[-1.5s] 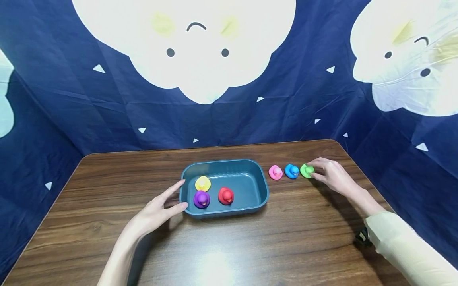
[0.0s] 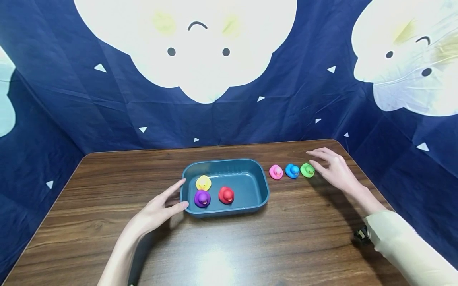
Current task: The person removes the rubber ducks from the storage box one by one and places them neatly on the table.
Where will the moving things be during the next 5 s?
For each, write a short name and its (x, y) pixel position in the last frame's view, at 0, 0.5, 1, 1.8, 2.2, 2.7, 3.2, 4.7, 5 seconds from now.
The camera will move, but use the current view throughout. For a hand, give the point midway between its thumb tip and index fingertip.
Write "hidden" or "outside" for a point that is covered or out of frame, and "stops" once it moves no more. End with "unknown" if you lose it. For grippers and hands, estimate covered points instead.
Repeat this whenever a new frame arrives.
right hand: (304, 158) (294, 156) (280, 156) (257, 159) (249, 160) (234, 165) (224, 175) (216, 196) (217, 198)

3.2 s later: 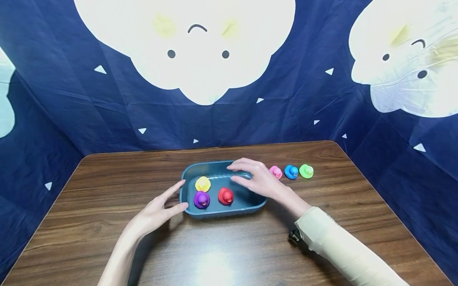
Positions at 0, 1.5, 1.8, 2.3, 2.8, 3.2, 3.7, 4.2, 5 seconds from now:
red rubber duck: (226, 196) (226, 196) (226, 197) (226, 197) (226, 196) (226, 193) (225, 188) (229, 186) (242, 181)
right hand: (224, 175) (216, 197) (217, 199) (218, 200) (219, 199) (218, 195) (217, 190) (221, 187) (235, 183)

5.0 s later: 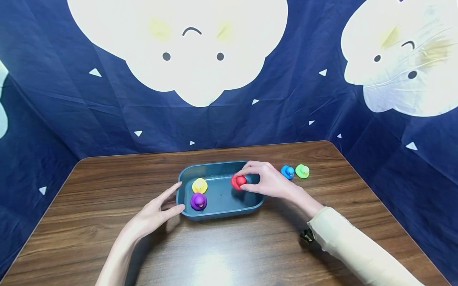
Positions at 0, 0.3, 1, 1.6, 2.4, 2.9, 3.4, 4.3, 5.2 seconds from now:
red rubber duck: (239, 182) (241, 181) (251, 178) (263, 176) (274, 180) (276, 186) (276, 188) stops
right hand: (231, 184) (233, 183) (244, 179) (257, 178) (269, 182) (269, 188) (270, 190) (269, 191) (273, 173)

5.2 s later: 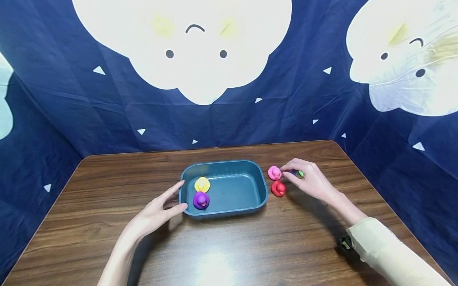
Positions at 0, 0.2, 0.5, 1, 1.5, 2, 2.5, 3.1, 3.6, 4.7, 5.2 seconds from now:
right hand: (277, 173) (273, 170) (265, 167) (252, 165) (238, 167) (224, 169) (212, 174) (196, 192) (192, 199) (193, 204) (194, 203)

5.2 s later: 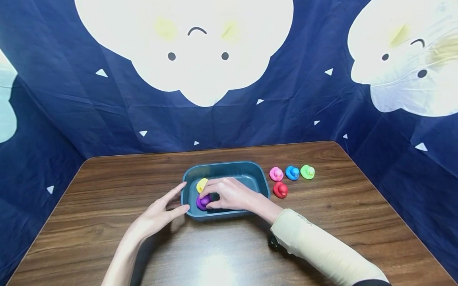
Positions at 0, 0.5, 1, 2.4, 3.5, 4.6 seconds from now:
purple rubber duck: (204, 202) (207, 202) (212, 199) (233, 184) (254, 177) (273, 177)
right hand: (196, 205) (199, 204) (204, 201) (227, 188) (248, 180) (268, 179)

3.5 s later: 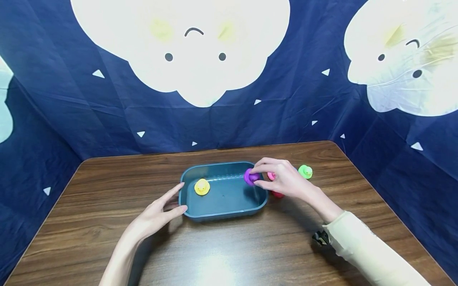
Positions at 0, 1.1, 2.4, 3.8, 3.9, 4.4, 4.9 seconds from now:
purple rubber duck: (252, 177) (271, 177) (294, 182) (294, 188) stops
right hand: (246, 180) (266, 179) (290, 184) (291, 189) stops

